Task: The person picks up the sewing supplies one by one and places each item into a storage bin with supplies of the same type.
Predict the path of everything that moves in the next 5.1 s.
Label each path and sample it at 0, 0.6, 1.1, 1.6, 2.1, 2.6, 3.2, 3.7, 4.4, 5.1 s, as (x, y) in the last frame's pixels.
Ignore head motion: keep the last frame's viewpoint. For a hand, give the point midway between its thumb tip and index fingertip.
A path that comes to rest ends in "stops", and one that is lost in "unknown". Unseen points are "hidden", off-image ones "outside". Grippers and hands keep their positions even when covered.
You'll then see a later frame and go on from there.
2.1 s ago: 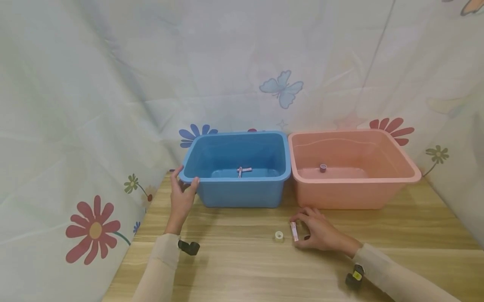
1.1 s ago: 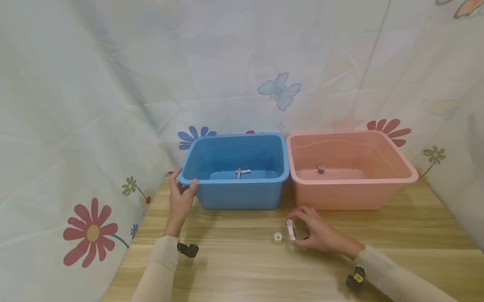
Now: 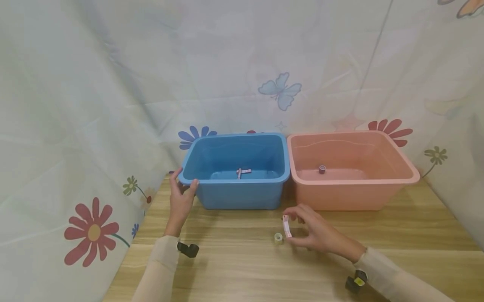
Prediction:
small pink-and-white needle tube: (287, 226) (284, 223) (283, 221) (283, 218) (281, 214) (279, 205) (278, 197) (277, 191) (278, 179) (277, 172)
right hand: (280, 225) (277, 222) (276, 220) (275, 217) (274, 213) (273, 205) (272, 197) (270, 191) (270, 179) (270, 173)

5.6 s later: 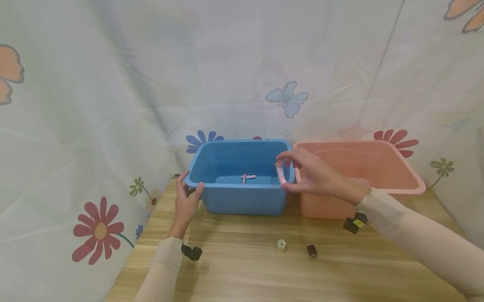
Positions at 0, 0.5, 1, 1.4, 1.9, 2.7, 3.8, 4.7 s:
small pink-and-white needle tube: (281, 173) (273, 167) (268, 163) (266, 159) (263, 154) (257, 147) (250, 144) (249, 143)
right hand: (273, 173) (267, 167) (261, 163) (259, 161) (256, 154) (250, 148) (243, 144) (242, 144)

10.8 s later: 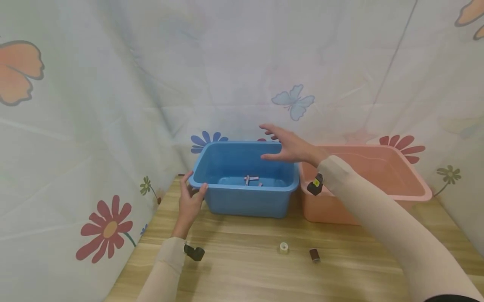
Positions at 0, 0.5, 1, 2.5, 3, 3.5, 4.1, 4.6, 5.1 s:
right hand: (255, 142) (259, 149) (268, 156) (289, 171) (291, 174) (296, 180) (304, 188) (311, 193) (318, 199)

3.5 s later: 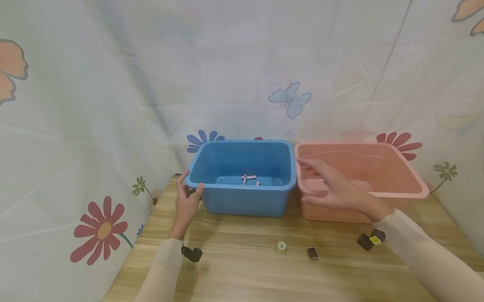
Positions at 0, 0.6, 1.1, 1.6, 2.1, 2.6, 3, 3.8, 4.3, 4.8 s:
right hand: (293, 179) (301, 187) (308, 193) (315, 198) (319, 206) (318, 212) (316, 215) (313, 223) (312, 225) (306, 232)

